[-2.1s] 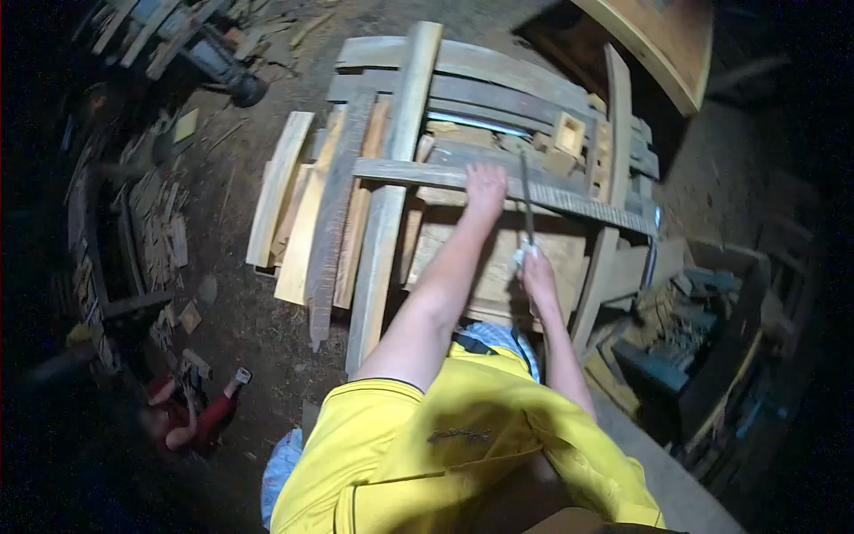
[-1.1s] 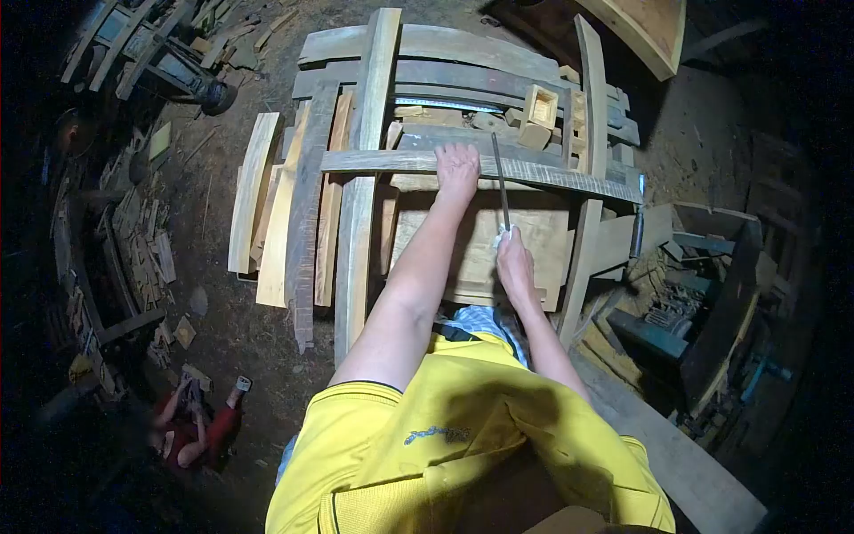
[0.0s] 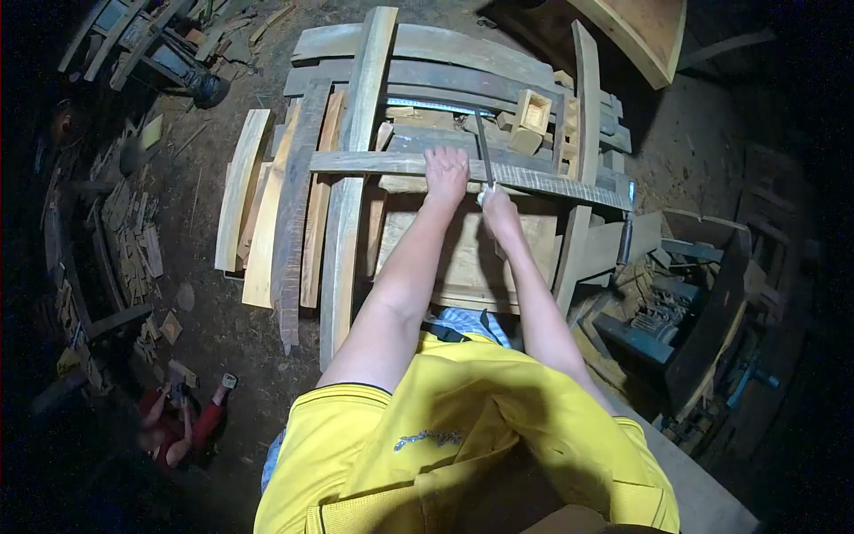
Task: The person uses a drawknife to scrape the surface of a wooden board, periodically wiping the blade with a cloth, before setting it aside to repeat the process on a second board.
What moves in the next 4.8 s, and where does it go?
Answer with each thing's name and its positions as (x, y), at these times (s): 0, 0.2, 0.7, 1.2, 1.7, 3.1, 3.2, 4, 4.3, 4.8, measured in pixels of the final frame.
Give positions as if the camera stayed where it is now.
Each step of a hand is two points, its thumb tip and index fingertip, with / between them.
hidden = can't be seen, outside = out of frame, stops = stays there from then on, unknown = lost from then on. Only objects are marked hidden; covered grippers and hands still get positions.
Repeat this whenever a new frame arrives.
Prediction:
long metal blade with cloth-wrapped handle: (486, 160) (495, 205) (490, 185) (481, 192) (495, 195) (493, 183) (496, 195) (485, 189) (486, 200) (497, 190)
left hand: (459, 163)/(458, 161) (459, 161)/(458, 161) (459, 165)/(457, 160) (460, 159)/(458, 158) (459, 165)/(458, 162) (457, 166)/(456, 158) (458, 168)/(456, 160) (460, 173)/(459, 160) (469, 166)/(467, 161) (434, 169)/(433, 159)
right hand: (487, 192)/(487, 199) (497, 242)/(497, 243) (486, 225)/(486, 223) (473, 231)/(477, 237) (499, 236)/(496, 243) (490, 219)/(486, 232) (496, 235)/(494, 244) (487, 227)/(488, 238) (490, 243)/(490, 246) (497, 241)/(516, 208)

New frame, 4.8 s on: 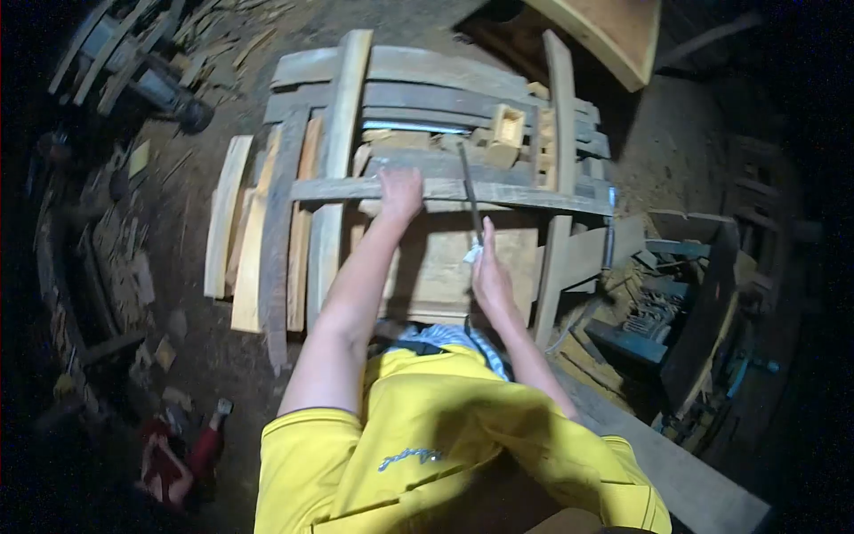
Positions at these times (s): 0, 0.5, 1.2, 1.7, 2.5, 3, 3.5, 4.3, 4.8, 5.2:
long metal blade with cloth-wrapped handle: (472, 206) (468, 209) (461, 208) (458, 194) (450, 180) (458, 196) (455, 185) (455, 187) (452, 171) (454, 180)
right hand: (475, 257)/(492, 222) (475, 256)/(481, 242) (469, 257)/(472, 246) (460, 234)/(464, 232) (455, 213)/(460, 214) (462, 237)/(466, 239) (458, 217)/(461, 224) (458, 224)/(462, 220) (458, 206)/(464, 207) (459, 219)/(463, 216)

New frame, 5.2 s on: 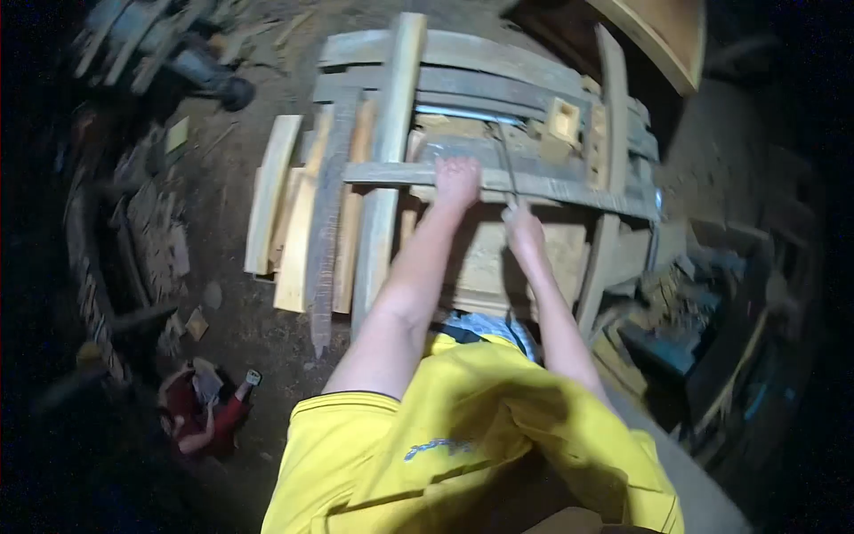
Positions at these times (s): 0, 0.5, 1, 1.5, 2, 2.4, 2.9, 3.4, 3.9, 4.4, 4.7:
long gray wooden slat with saw marks: (504, 180) (502, 181) (496, 180) (499, 180) (504, 181) (507, 182) (509, 181) (513, 183) (505, 169) (517, 166) (503, 167)
long metal blade with cloth-wrapped handle: (510, 174) (515, 195) (517, 203) (510, 179) (508, 167) (509, 167) (514, 195) (567, 239) (551, 241) (562, 251) (543, 200)
right hand: (513, 213)/(516, 210) (516, 237)/(515, 238) (520, 246)/(525, 245) (513, 218)/(518, 213) (512, 207)/(517, 204) (512, 213)/(517, 213) (517, 241)/(522, 235) (561, 288)/(568, 273) (550, 299)/(560, 277) (557, 275)/(557, 268) (547, 261)/(548, 251)

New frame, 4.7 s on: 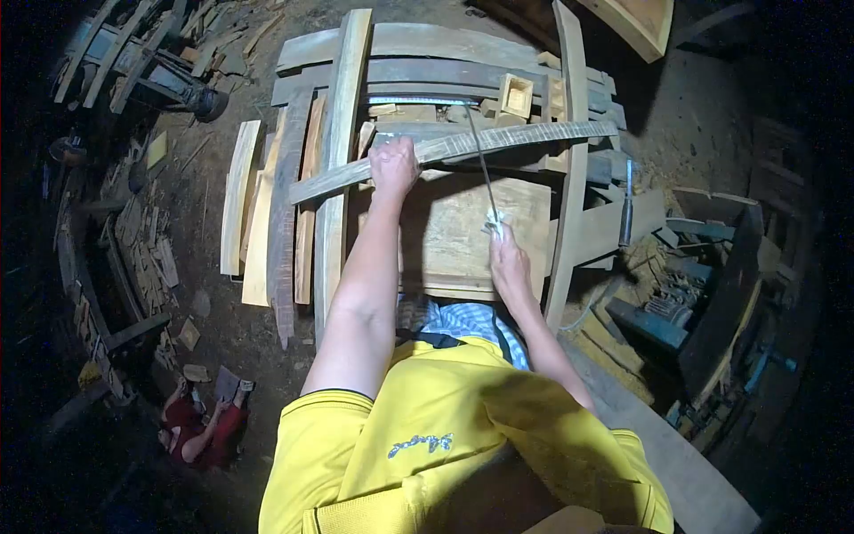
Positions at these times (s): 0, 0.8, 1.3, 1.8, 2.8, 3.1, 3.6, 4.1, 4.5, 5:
long gray wooden slat with saw marks: (448, 147) (443, 147) (441, 147) (437, 148) (437, 147) (437, 148) (442, 146) (441, 146) (432, 150) (425, 148)
long metal blade with cloth-wrapped handle: (484, 174) (459, 171) (460, 167) (456, 161) (438, 133) (443, 140) (439, 133) (451, 153) (445, 148) (458, 163)
right hand: (494, 235)/(496, 226) (480, 220)/(484, 219) (481, 216)/(482, 222) (474, 206)/(477, 212) (458, 171)/(461, 178) (463, 180)/(463, 185) (460, 172)/(463, 180) (472, 200)/(474, 206) (460, 195)/(465, 196) (473, 204)/(476, 205)

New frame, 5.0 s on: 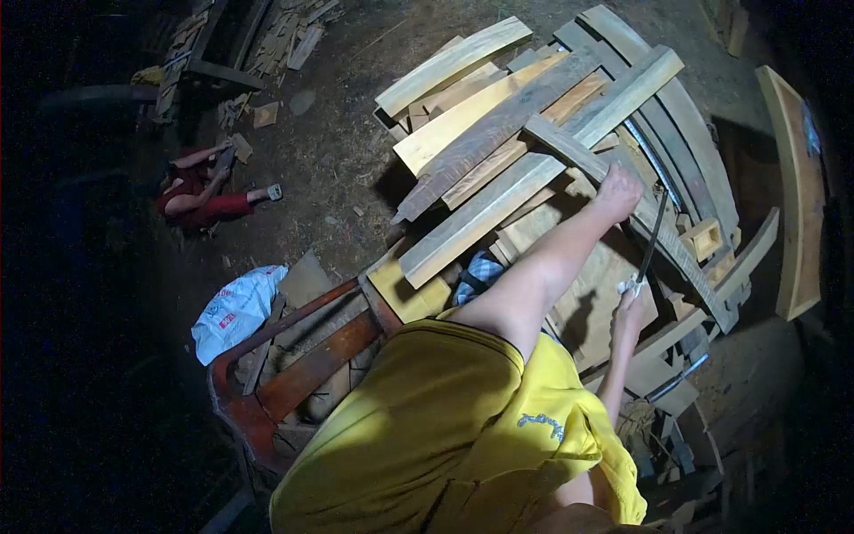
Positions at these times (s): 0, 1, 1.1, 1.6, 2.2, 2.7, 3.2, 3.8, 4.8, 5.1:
long metal blade with cloth-wrapped handle: (651, 246) (655, 228) (663, 212) (655, 237) (664, 213) (665, 209) (658, 229) (656, 234) (666, 206) (657, 231)
right hand: (632, 282)/(628, 282) (642, 262)/(636, 268) (649, 249)/(641, 256) (636, 276)/(632, 275) (647, 253)/(641, 253) (651, 244)/(641, 249) (638, 271)/(630, 276) (638, 277)/(627, 287) (654, 238)/(645, 245) (642, 271)/(635, 274)

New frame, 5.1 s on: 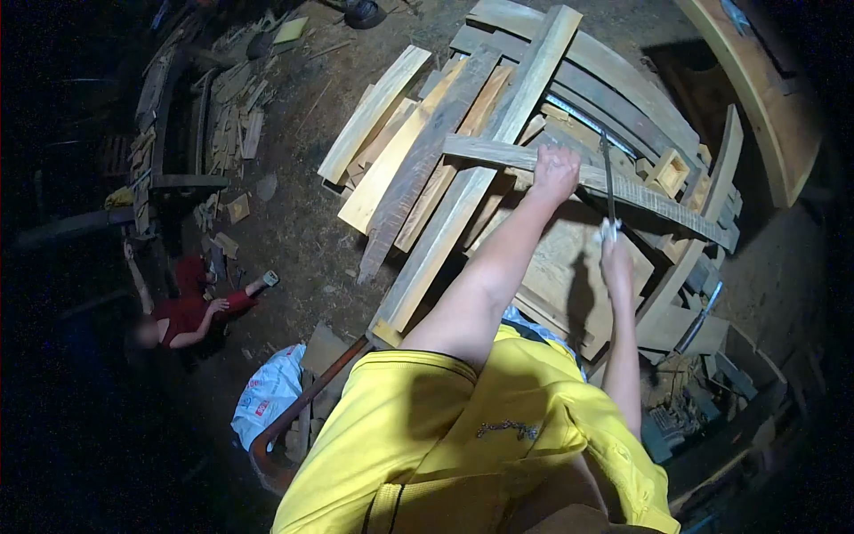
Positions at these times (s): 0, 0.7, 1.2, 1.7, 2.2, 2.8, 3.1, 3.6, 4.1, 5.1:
long metal blade with cloth-wrapped handle: (610, 190) (609, 191) (609, 210) (610, 212) (610, 186) (607, 168) (609, 181) (609, 166) (608, 162) (611, 200)
right hand: (608, 235)/(606, 240) (606, 237)/(604, 242) (605, 259)/(602, 262) (605, 259)/(602, 261) (609, 230)/(606, 243) (607, 214)/(606, 219) (607, 226)/(603, 228) (606, 210)/(604, 213) (607, 204)/(606, 213) (606, 255)/(605, 257)

